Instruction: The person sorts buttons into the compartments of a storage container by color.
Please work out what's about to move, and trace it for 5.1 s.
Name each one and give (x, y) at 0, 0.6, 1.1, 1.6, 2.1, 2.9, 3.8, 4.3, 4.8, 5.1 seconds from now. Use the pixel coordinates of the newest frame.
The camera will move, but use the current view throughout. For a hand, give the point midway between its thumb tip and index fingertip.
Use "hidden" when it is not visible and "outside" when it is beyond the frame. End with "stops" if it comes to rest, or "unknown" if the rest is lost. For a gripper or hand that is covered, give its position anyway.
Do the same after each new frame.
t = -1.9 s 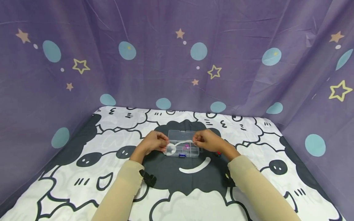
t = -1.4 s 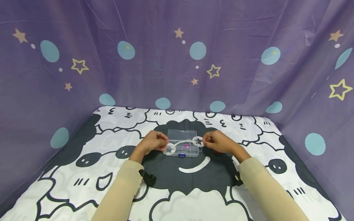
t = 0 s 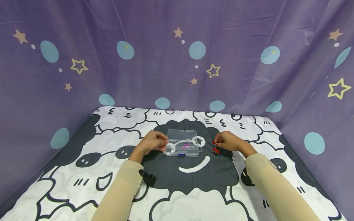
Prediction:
small blue button: (216, 144) (215, 143) (211, 142) (205, 142) (200, 141) (194, 144) hidden hidden hidden hidden
right hand: (211, 145) (212, 143) (207, 143) (201, 143) (197, 141) (196, 141) (216, 146) (219, 150) stops

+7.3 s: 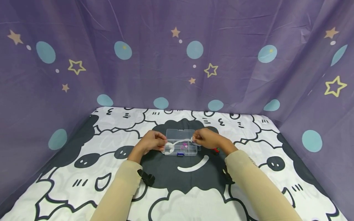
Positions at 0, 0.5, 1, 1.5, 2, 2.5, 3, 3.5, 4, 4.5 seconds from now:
small blue button: hidden hidden hidden hidden hidden hidden hidden (218, 151) (216, 149) (212, 145)
right hand: (190, 141) (190, 142) (194, 143) (202, 146) (209, 149) (215, 153) (214, 155) (215, 153) (213, 149) (209, 145)

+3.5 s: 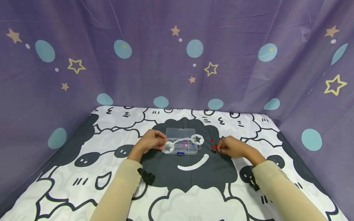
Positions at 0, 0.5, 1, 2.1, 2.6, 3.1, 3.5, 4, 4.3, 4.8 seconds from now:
small blue button: (218, 150) (215, 148) (212, 144) (201, 138) (195, 139) (193, 140) (191, 142) stops
right hand: (215, 152) (213, 148) (209, 143) (197, 138) (192, 140) (189, 139) (194, 138) (203, 137) (205, 138) (210, 139)

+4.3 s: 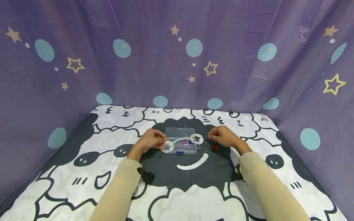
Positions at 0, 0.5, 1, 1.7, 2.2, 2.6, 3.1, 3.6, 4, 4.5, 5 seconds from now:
small black button: hidden hidden hidden hidden (216, 145) (217, 142) (216, 141) (209, 140) (199, 142) (193, 145) (193, 146)
right hand: (205, 137) (210, 138) (210, 140) (213, 144) (213, 146) (213, 143) (213, 142) (205, 141) (197, 143) (190, 146) (191, 146)

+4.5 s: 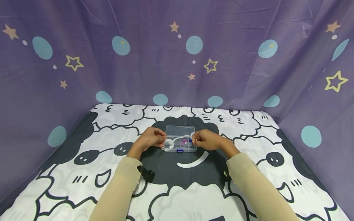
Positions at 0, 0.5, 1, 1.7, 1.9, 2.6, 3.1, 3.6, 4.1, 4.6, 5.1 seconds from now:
small black button: hidden hidden hidden hidden (214, 149) (215, 148) (214, 146) (212, 145) (206, 141) (199, 142) (195, 144)
right hand: (190, 144) (191, 144) (195, 144) (208, 147) (211, 149) (211, 149) (211, 146) (208, 143) (202, 141) (195, 142) (191, 142)

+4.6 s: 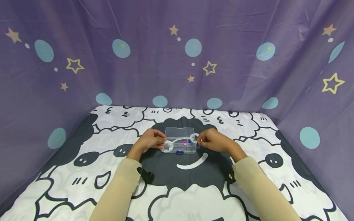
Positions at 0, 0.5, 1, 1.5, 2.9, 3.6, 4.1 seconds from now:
small black button: (199, 143) (195, 145) (193, 148) stops
small black button: hidden hidden hidden hidden (211, 147) (208, 143) (206, 141)
right hand: (195, 143) (191, 143) (195, 143) (201, 144) (207, 147) (205, 144) (203, 141)

